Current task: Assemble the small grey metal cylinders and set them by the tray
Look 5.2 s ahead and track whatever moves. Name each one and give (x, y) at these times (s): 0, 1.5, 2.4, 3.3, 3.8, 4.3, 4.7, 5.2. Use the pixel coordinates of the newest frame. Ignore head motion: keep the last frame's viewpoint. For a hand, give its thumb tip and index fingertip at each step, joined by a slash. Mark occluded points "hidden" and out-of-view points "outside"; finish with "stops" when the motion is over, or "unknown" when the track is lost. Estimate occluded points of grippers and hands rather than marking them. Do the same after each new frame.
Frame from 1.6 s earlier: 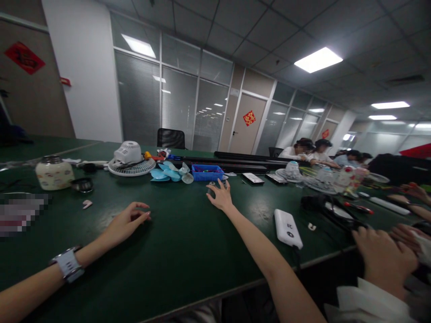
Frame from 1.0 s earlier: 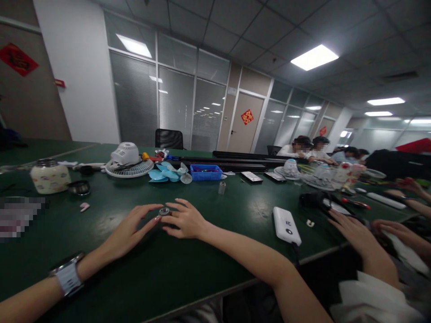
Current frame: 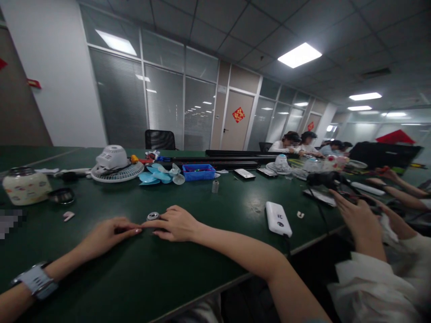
small grey metal cylinder: (153, 218) (165, 217) stops
left hand: (140, 228)/(142, 228) (140, 231)/(145, 221) (143, 232)/(148, 219) stops
right hand: (154, 236)/(144, 224) (156, 228)/(167, 215) stops

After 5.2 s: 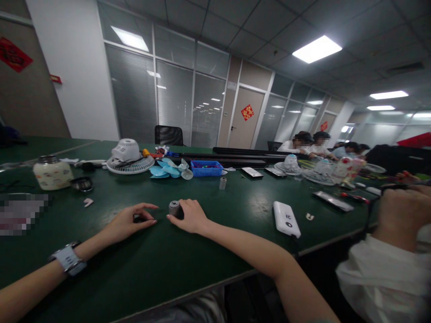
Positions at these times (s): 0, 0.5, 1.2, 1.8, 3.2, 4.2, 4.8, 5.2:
left hand: (155, 221)/(158, 208) (155, 222)/(158, 208) (155, 221)/(159, 209) (154, 221)/(158, 208) (155, 222)/(158, 209) (154, 223)/(158, 209) (146, 205)/(144, 203) (148, 206)/(146, 204)
right hand: (167, 217)/(176, 207) (167, 218)/(177, 208) (167, 217)/(176, 208) (167, 217)/(176, 206) (167, 217)/(176, 207) (170, 216)/(179, 207) (151, 227)/(151, 215) (172, 218)/(179, 195)

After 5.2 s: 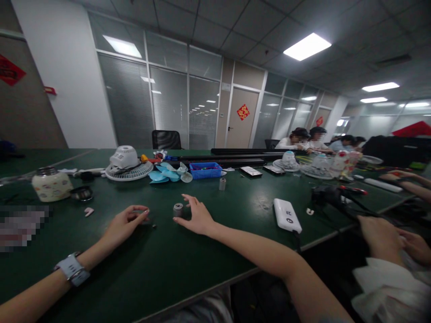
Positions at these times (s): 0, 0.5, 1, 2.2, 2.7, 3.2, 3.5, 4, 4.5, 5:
small grey metal cylinder: (178, 211) (206, 187) (210, 186) stops
small grey metal cylinder: (222, 184) (222, 184) (222, 184) hidden hidden hidden hidden (223, 184) (216, 189) (169, 219)
left hand: (149, 212)/(147, 210) (150, 213)/(147, 210) (147, 210)/(144, 210) (150, 212)/(147, 211) (151, 213)/(148, 211) (151, 214)/(148, 211) (151, 214)/(149, 212) (151, 216)/(150, 212) (152, 216)/(150, 212) (159, 222)/(165, 209)
right hand: (173, 222)/(179, 198) (202, 192)/(205, 191) (160, 227)/(155, 215) (215, 180)/(213, 177) (214, 181)/(211, 177) (209, 188)/(210, 179) (212, 189)/(211, 177) (219, 183)/(225, 179) (209, 191)/(213, 190) (159, 232)/(167, 221)

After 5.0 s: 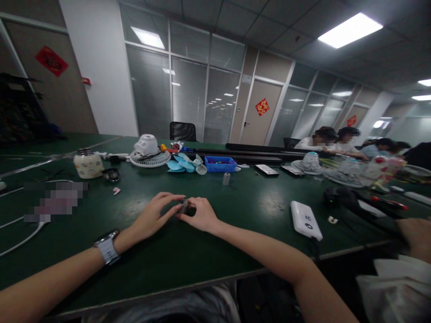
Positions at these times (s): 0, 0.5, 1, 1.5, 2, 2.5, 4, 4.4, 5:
small grey metal cylinder: (187, 206) (189, 210) (187, 210) (186, 210) (184, 207) (185, 206) (184, 207) (192, 205) (215, 193)
left hand: (177, 208)/(182, 197) (180, 213)/(189, 200) (180, 211)/(188, 200) (178, 211)/(184, 202) (173, 201)/(172, 189) (173, 205)/(173, 194) (172, 207)/(172, 196) (173, 211)/(173, 195) (164, 194)/(166, 196)
right hand: (176, 217)/(183, 208) (179, 218)/(186, 208) (176, 220)/(184, 208) (177, 220)/(183, 206) (177, 219)/(184, 207) (177, 218)/(186, 207) (179, 218)/(186, 206) (184, 218)/(195, 205) (210, 199)/(217, 195)

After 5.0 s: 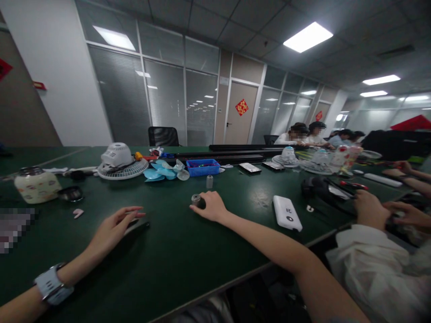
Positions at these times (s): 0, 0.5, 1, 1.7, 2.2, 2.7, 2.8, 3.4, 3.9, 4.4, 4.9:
small grey metal cylinder: (196, 200) (221, 182) stops
tiny metal screw: (148, 224) (148, 224) (153, 223) (160, 222) (219, 173) (221, 173) (221, 174) hidden hidden hidden hidden
left hand: (136, 210)/(140, 211) (131, 211)/(140, 216) (135, 209)/(137, 218) (139, 211)/(139, 219) (139, 212)/(140, 220) stops
right hand: (191, 207)/(199, 202) (218, 183)/(226, 178) (147, 239)/(139, 230) (164, 224)/(159, 223) (221, 176)/(218, 173) (223, 177)/(221, 174) (223, 178)/(221, 174) (220, 179)/(220, 176) (219, 184)/(220, 176) stops

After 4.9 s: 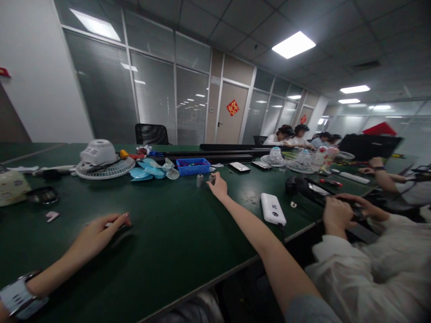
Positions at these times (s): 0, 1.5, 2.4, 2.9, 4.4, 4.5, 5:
small grey metal cylinder: (199, 180) (199, 180) (199, 180) (199, 180) (156, 204) (159, 206) (158, 210)
left hand: (127, 215)/(128, 223) (130, 216)/(131, 227) (131, 216)/(132, 227) (131, 216)/(132, 227) (153, 205)/(152, 197) (153, 203)/(150, 197) (136, 221)/(132, 210)
right hand: (208, 182)/(213, 176) (209, 182)/(214, 175) (209, 182)/(212, 177) (208, 180)/(212, 171) (150, 218)/(152, 193) stops

